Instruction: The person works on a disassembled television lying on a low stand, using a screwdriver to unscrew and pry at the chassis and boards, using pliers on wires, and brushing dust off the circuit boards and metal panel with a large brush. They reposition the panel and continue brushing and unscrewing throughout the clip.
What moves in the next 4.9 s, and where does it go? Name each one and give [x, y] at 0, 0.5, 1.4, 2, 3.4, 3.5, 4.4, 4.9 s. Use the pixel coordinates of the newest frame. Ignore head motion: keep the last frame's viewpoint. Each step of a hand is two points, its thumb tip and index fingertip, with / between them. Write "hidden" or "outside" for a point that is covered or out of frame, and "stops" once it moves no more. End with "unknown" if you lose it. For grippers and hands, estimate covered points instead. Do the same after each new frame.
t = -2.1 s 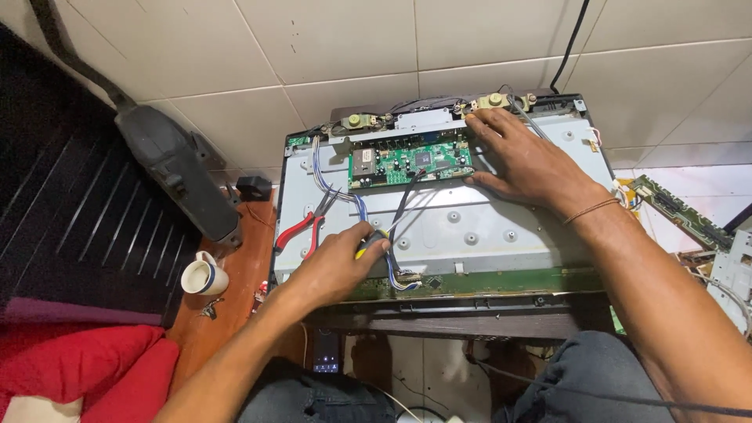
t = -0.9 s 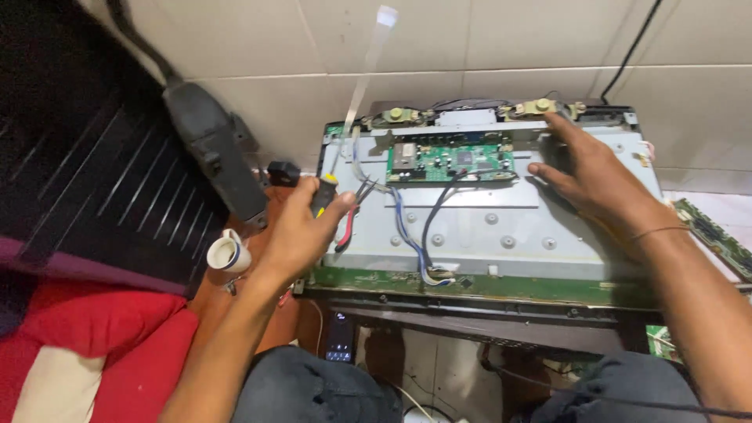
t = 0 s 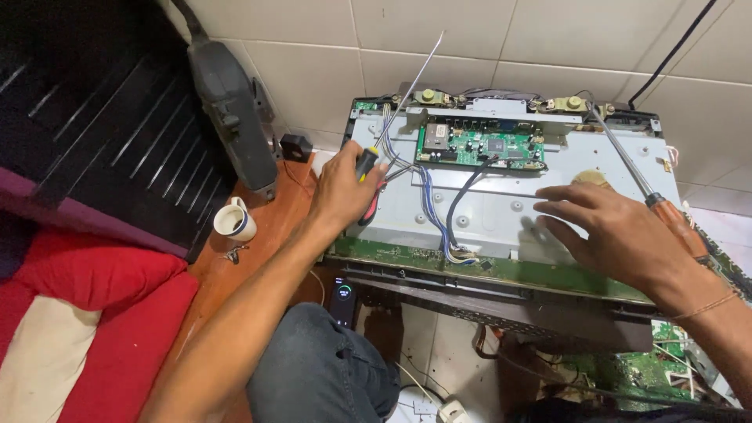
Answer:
yellow and grey handled screwdriver: [377, 145] [473, 204] [475, 120] [572, 113] [370, 212] [343, 231] [305, 234] [296, 221]
left hand: [383, 165]/[362, 171] [464, 226]/[469, 186] [372, 191]/[370, 183] [403, 205]/[379, 179] [425, 207]/[427, 230] [400, 232]/[402, 251] [350, 244]/[347, 248] [342, 230]/[343, 239]
right hand: [541, 229]/[534, 210] [500, 187]/[482, 164] [471, 170]/[454, 172] [590, 146]/[583, 136] [485, 231]/[471, 214] [496, 221]/[483, 210] [481, 227]/[467, 217] [480, 268]/[475, 180]

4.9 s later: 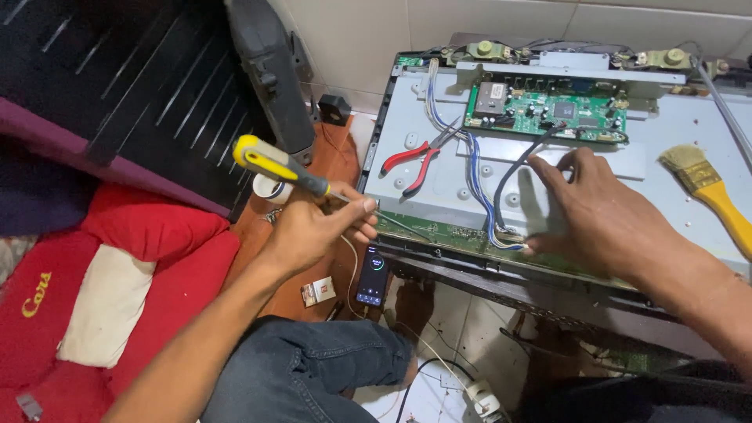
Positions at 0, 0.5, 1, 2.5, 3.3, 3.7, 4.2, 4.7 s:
yellow and grey handled screwdriver: [324, 190] [331, 220] [326, 212] [336, 216] [353, 236] [350, 224] [350, 227] [356, 229]
left hand: [373, 203]/[374, 213] [380, 229]/[387, 228] [373, 223]/[378, 225] [382, 228]/[388, 227] [400, 238]/[397, 246] [397, 231]/[396, 235] [395, 231]/[395, 237] [400, 236]/[398, 241]
right hand: [528, 254]/[532, 151] [532, 253]/[521, 171] stops

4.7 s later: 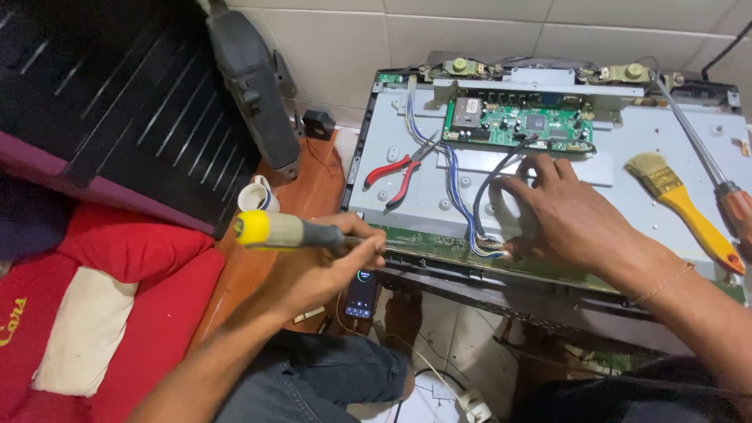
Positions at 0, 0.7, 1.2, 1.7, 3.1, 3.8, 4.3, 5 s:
yellow and grey handled screwdriver: [337, 239] [342, 249] [353, 264] [344, 269] [355, 264] [379, 272] [375, 274] [382, 279]
left hand: [381, 243]/[380, 249] [385, 252]/[378, 256] [392, 267]/[389, 265] [388, 267]/[390, 260] [397, 268]/[396, 263] [413, 274]/[413, 267] [412, 269]/[413, 264] [420, 275]/[418, 269]

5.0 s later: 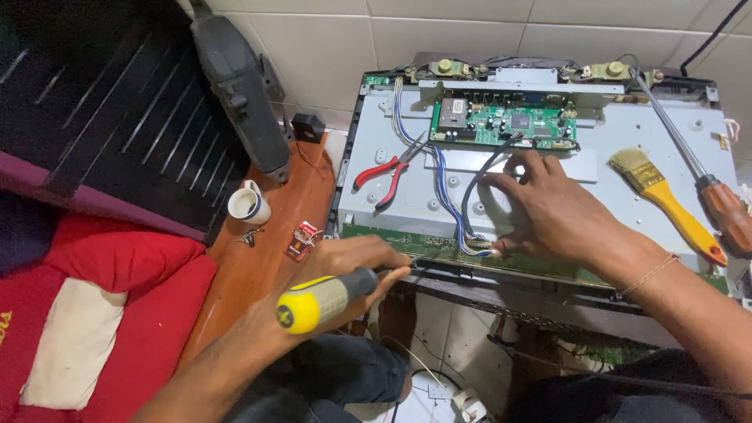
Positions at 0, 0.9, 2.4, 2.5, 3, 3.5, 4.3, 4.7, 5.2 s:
yellow and grey handled screwdriver: [369, 281] [373, 278] [374, 235] [366, 235] [351, 216] [335, 182] [443, 130] [475, 134] [488, 141]
yellow paintbrush: [662, 200] [662, 200] [662, 200] [662, 200] [662, 200] [662, 200] [662, 197] [669, 207] [625, 272]
left hand: [407, 276]/[406, 270] [405, 282]/[406, 273] [421, 250]/[426, 248] [414, 249]/[422, 247] [395, 228]/[401, 231] [380, 199]/[380, 207] [489, 140]/[486, 152] [519, 145]/[509, 165] [527, 183]/[513, 198]
right hand: [500, 253]/[484, 178] [503, 251]/[486, 175] [493, 250]/[491, 180] [493, 252]/[489, 180] [494, 253]/[493, 181] [499, 251]/[499, 187] [658, 215]/[707, 176] [673, 232]/[699, 214] [643, 299]/[633, 268]

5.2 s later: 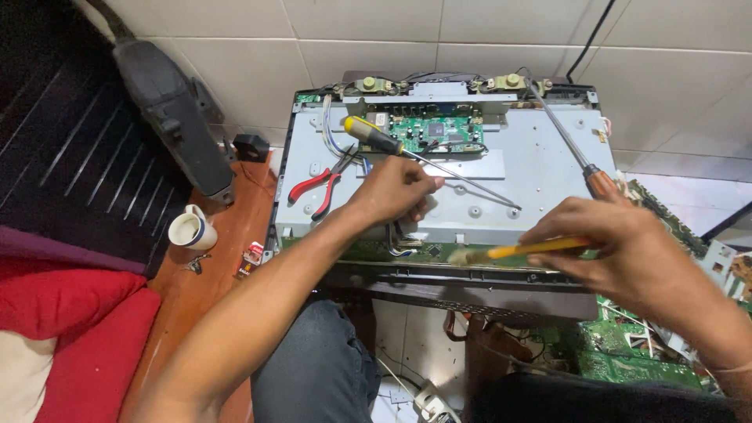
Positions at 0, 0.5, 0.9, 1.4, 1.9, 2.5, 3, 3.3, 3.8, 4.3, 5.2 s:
yellow paintbrush: [517, 250] [434, 246] [504, 245] [539, 241] [525, 240] [540, 240] [584, 247] [506, 245] [515, 238] [601, 244] [658, 233]
left hand: [442, 182]/[432, 196] [428, 199]/[426, 203] [427, 204]/[425, 207] stops
right hand: [536, 272]/[526, 247] [451, 259]/[438, 244] [529, 251]/[514, 236] [565, 250]/[554, 229] [544, 245]/[542, 229] [558, 245]/[556, 228] [604, 247]/[598, 229] [523, 250]/[513, 238] [537, 237]/[529, 229] [623, 243]/[613, 229] [681, 228]/[670, 222]

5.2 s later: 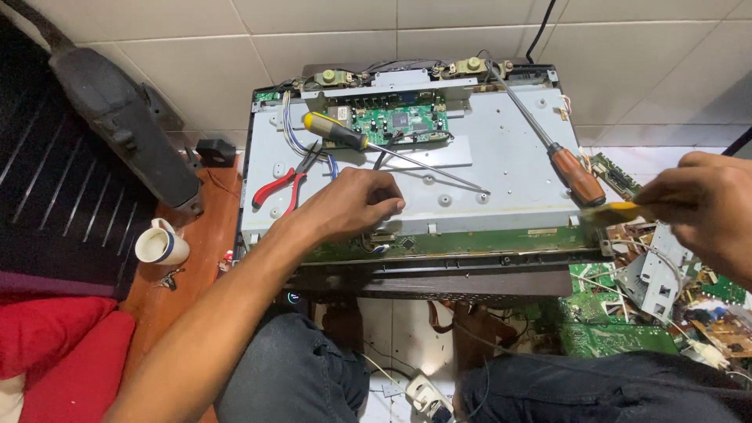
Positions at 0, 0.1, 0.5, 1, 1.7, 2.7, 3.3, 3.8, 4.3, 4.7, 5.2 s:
yellow paintbrush: [625, 211] [621, 230] [487, 252] [496, 248] [508, 242] [523, 226] [588, 217] [469, 249] [429, 242] [399, 264] [384, 299]
left hand: [402, 204]/[398, 207] [403, 205]/[399, 208] [401, 207]/[397, 209] [400, 206]/[397, 208] [403, 209]/[400, 209] [403, 211]/[400, 210] [399, 211]/[397, 211] [398, 202]/[397, 205] [399, 245]/[406, 224] [402, 274]/[398, 267] [379, 293]/[388, 285]
right hand: [646, 205]/[636, 199] [636, 221]/[628, 217] [512, 261]/[488, 261] [553, 259]/[533, 259] [550, 246]/[504, 248] [553, 224]/[533, 227] [634, 230]/[602, 202] [499, 256]/[478, 247] [446, 251]/[438, 245] [422, 290]/[401, 250] [435, 245]/[432, 232]

